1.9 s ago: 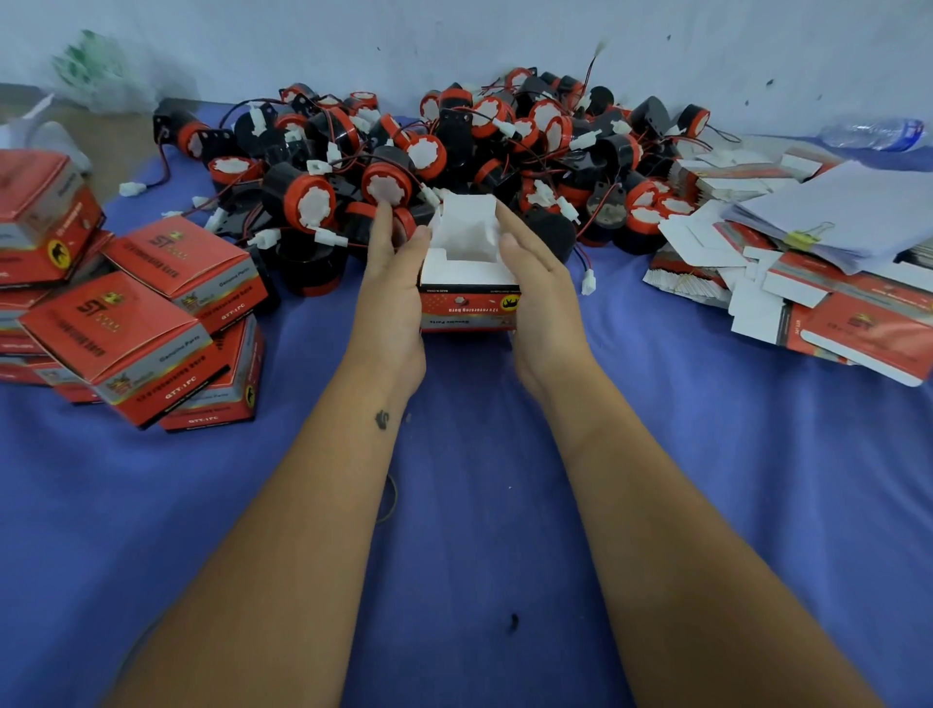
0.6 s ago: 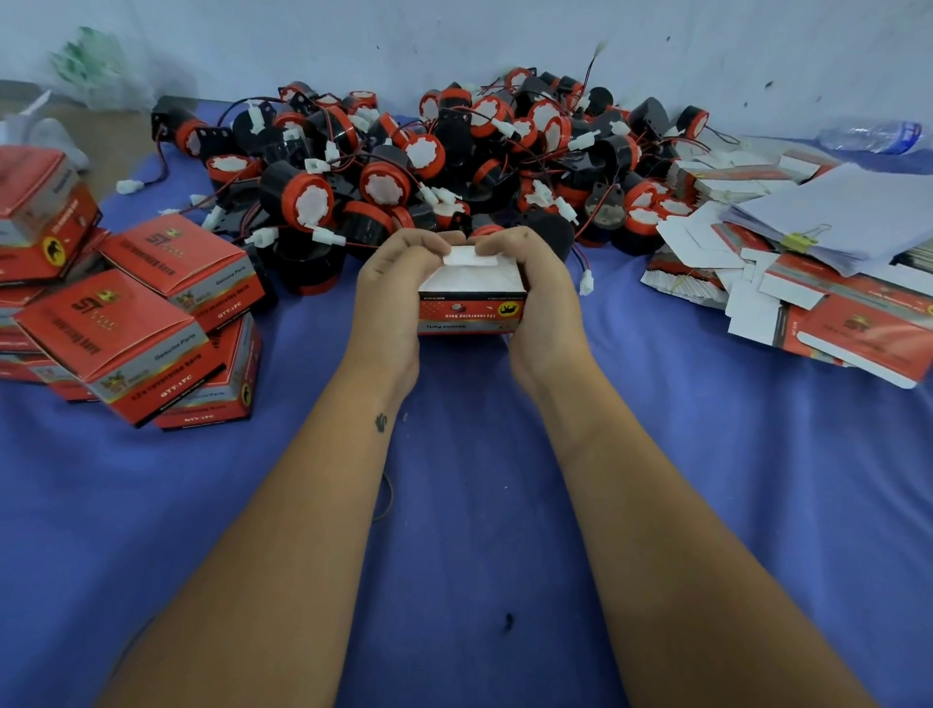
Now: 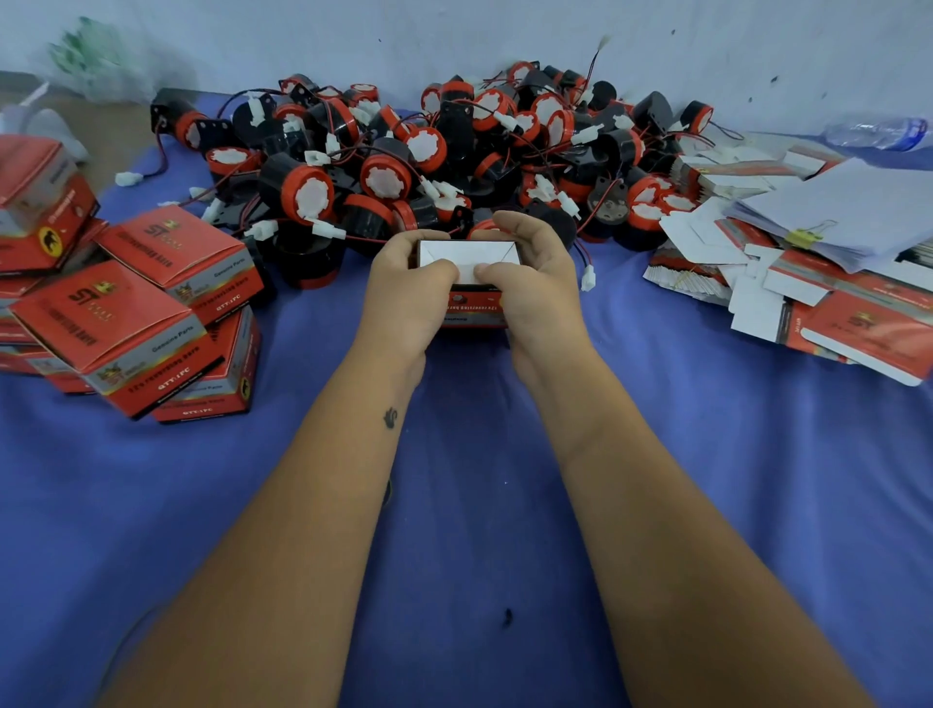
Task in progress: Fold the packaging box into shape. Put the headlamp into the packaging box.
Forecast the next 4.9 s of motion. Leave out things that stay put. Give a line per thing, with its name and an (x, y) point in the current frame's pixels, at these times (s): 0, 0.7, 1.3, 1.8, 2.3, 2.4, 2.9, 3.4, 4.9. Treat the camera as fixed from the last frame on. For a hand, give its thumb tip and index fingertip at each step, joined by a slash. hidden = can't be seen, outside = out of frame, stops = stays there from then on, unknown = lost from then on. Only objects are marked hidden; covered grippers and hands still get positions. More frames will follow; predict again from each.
red packaging box: (468, 282) (450, 285) (426, 246) (395, 249) (397, 252) (396, 252) (428, 263) (446, 265) (455, 268)
red and black headlamp: hidden hidden hidden (491, 240) (553, 257) (550, 256) (559, 258) (602, 186) (440, 278)
left hand: (445, 266)/(450, 228) (383, 211)/(426, 233) (391, 234)/(393, 210) (362, 248)/(353, 221) (365, 250)/(350, 225) (364, 251)/(347, 226) (392, 258)/(384, 232) (417, 256)/(407, 231) (439, 272)/(441, 238)
right hand: (479, 275)/(490, 220) (494, 214)/(479, 272) (472, 244)/(473, 213) (513, 297)/(505, 287) (616, 292)/(620, 246) (580, 269)/(593, 220) (546, 259)/(570, 243) (574, 239)/(629, 163) (459, 274)/(469, 309)

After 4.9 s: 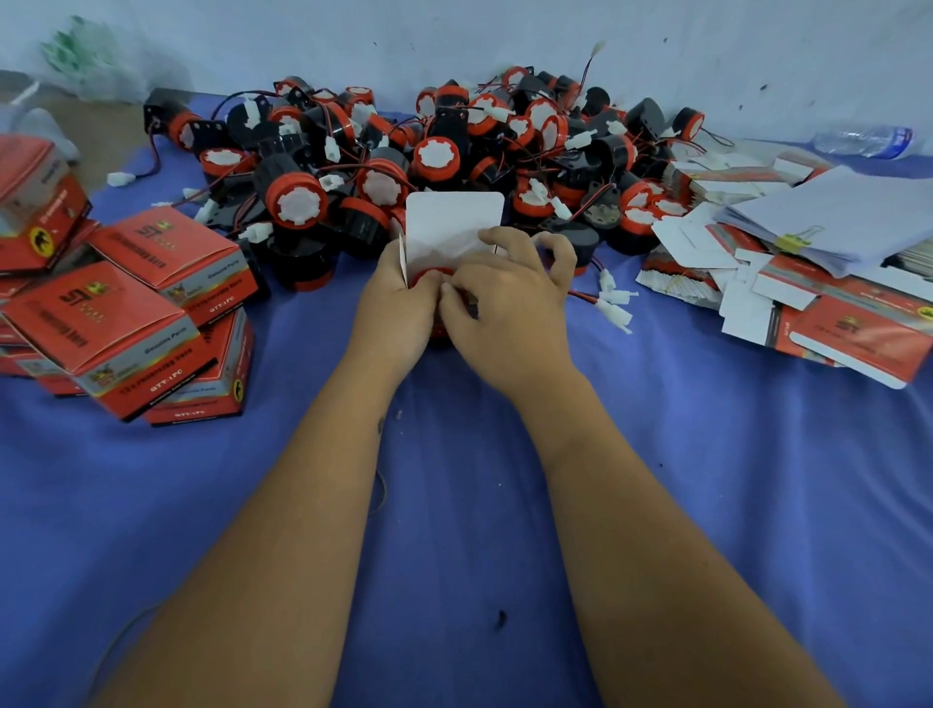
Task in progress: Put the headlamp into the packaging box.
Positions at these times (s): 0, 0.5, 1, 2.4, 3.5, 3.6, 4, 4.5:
red packaging box: (449, 270) (417, 262) (451, 278) (460, 279) (442, 269) (440, 268) (445, 268) (455, 271)
red and black headlamp: (434, 280) (404, 277) (434, 285) (450, 286) (436, 279) (435, 278) (435, 277) (445, 280)
left hand: (433, 275)/(436, 241) (389, 271)/(384, 242) (426, 275)/(434, 239) (458, 272)/(440, 241) (435, 269)/(422, 241) (432, 268)/(420, 240) (435, 268)/(427, 242) (447, 271)/(434, 257)
right hand: (453, 276)/(464, 311) (491, 258)/(497, 297) (513, 225)/(510, 236) (515, 221)/(499, 240) (486, 273)/(471, 255) (494, 269)/(491, 253) (489, 253)/(492, 298) (494, 255)/(494, 275)

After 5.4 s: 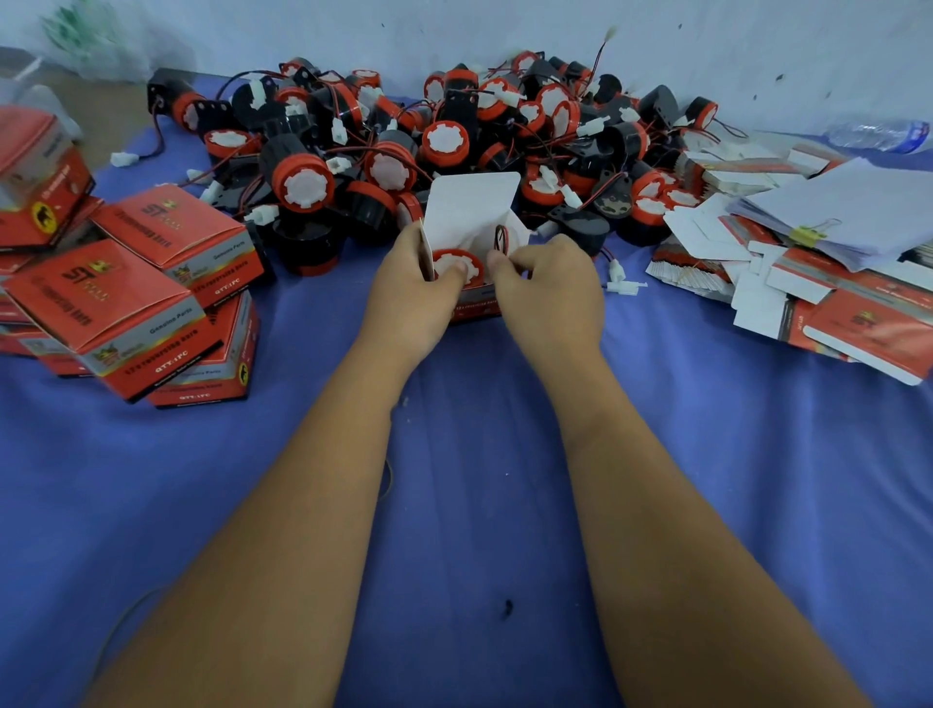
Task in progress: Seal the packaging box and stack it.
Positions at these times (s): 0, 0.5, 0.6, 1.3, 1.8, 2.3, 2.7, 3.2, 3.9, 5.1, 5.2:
red packaging box: (469, 260) (467, 260) (466, 260) (476, 270) (476, 274) (471, 280) (476, 277) (475, 275) (490, 303) (483, 294) (483, 293)
left hand: (458, 261)/(453, 224) (451, 259)/(443, 220) (449, 259)/(443, 218) (493, 240)/(457, 221) (463, 255)/(466, 222) (427, 228)/(476, 242) (434, 242)/(457, 222) (452, 260)/(458, 220) (453, 265)/(473, 276) (473, 272)/(480, 238) (473, 271)/(481, 236)
right hand: (498, 251)/(505, 299) (510, 231)/(521, 211) (522, 232)/(512, 219) (527, 251)/(513, 216) (504, 245)/(519, 235) (491, 263)/(489, 234) (506, 253)/(495, 237) (507, 251)/(495, 248) (536, 249)/(508, 258) (502, 265)/(492, 245) (503, 262)/(491, 244)

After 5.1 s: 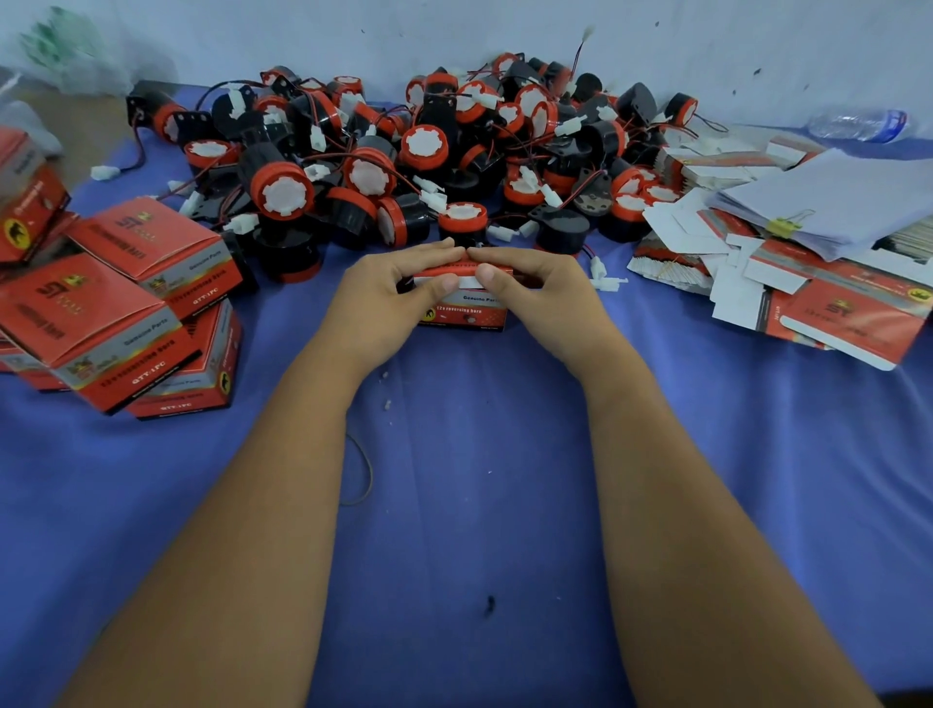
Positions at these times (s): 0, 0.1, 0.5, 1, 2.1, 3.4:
red packaging box: (464, 295) (463, 294) (460, 292) (460, 289) (460, 285) (448, 276)
left hand: (453, 274)/(459, 240) (452, 273)/(460, 238) (431, 274)/(436, 234) (426, 258)/(425, 230) (455, 294)/(460, 252) (448, 284)/(468, 246)
right hand: (481, 266)/(471, 246) (482, 263)/(470, 245) (480, 260)/(471, 244) (482, 255)/(473, 240) (468, 300)/(459, 254) (480, 275)/(479, 277)

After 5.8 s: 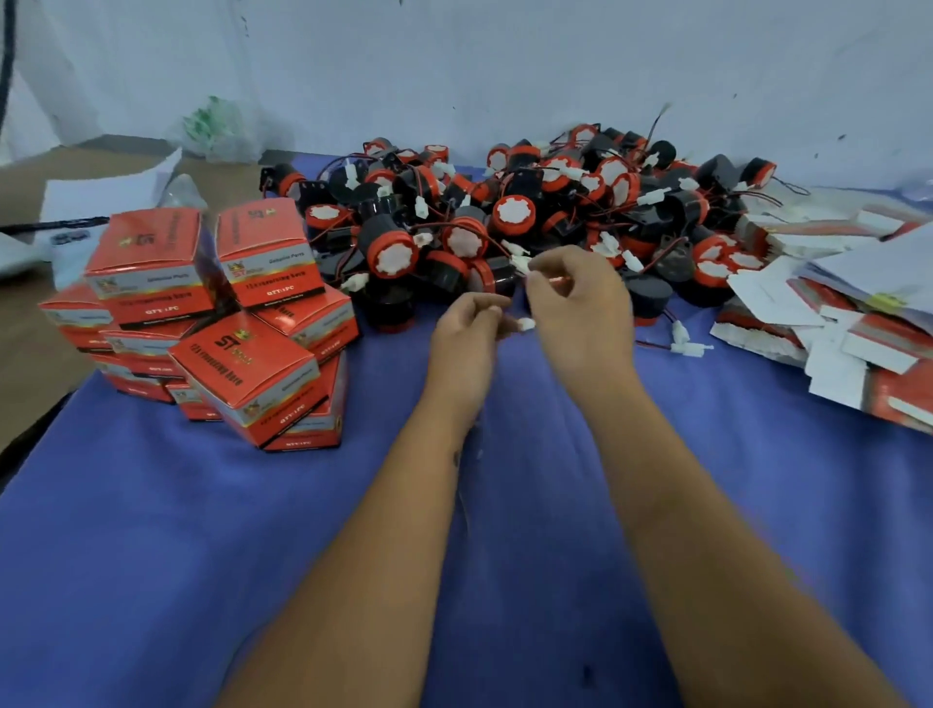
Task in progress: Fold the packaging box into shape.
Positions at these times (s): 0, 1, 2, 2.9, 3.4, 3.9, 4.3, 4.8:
red and white box blank: (792, 296) (662, 244) (562, 293) (519, 276) (555, 267) (605, 299) (595, 288) (564, 304)
red and white box blank: hidden hidden (657, 301) (815, 263) (813, 339) stops
left hand: (491, 308)/(513, 303) (525, 321)/(552, 330) (469, 299)/(474, 281) (425, 308)/(424, 306) (455, 303)/(458, 297) (548, 322)/(553, 277) (591, 349)/(584, 292) (541, 298)/(495, 213)
right hand: (534, 271)/(523, 265) (650, 294)/(659, 252) (638, 306)/(621, 303) (768, 289)/(742, 291) (674, 314)/(638, 322) (661, 303)/(642, 296) (655, 276)/(600, 263) (592, 295)/(557, 325)

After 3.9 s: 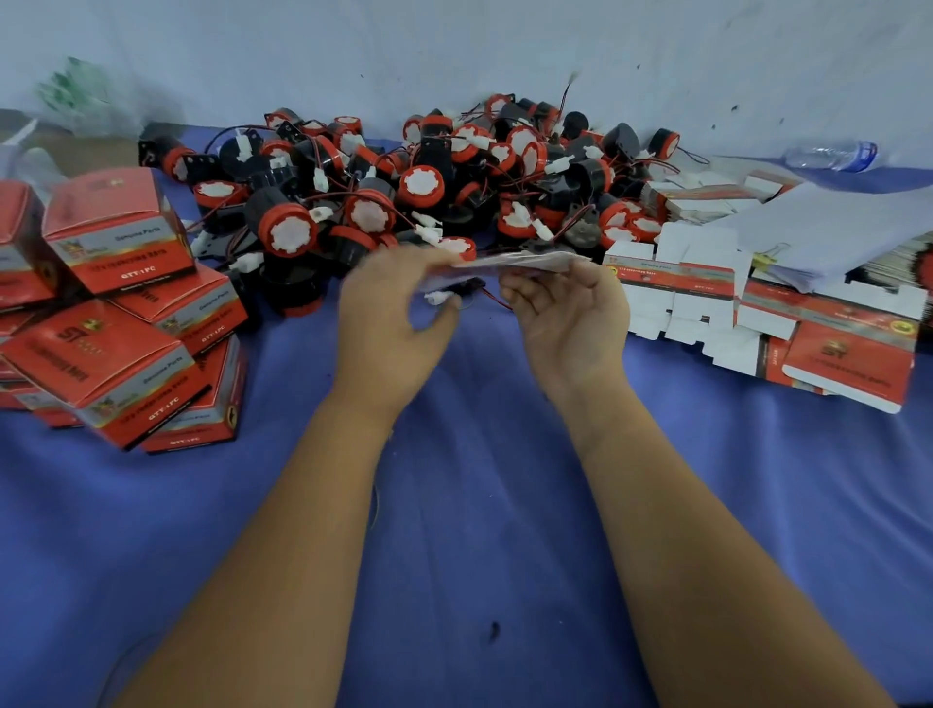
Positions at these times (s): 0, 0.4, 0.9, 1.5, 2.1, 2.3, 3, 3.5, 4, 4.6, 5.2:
red and white box blank: (499, 264) (488, 254) (454, 271) (428, 273) (432, 282) (446, 279) (489, 303) (444, 286) (465, 291) (468, 293) (473, 300)
left hand: (449, 292)/(451, 245) (495, 316)/(484, 259) (440, 267)/(383, 179) (411, 228)/(396, 230) (430, 233)/(404, 261) (441, 257)/(432, 260) (453, 300)/(461, 220) (411, 264)/(428, 260) (433, 254)/(447, 240) (438, 272)/(439, 210) (437, 257)/(461, 235)
right hand: (560, 267)/(540, 261) (547, 239)/(497, 229) (483, 260)/(458, 294) (495, 268)/(488, 268) (462, 281)/(483, 295) (481, 280)/(493, 295) (534, 291)/(530, 311) (477, 275)/(492, 229) (489, 263)/(493, 251) (488, 277)/(499, 272) (507, 272)/(491, 255)

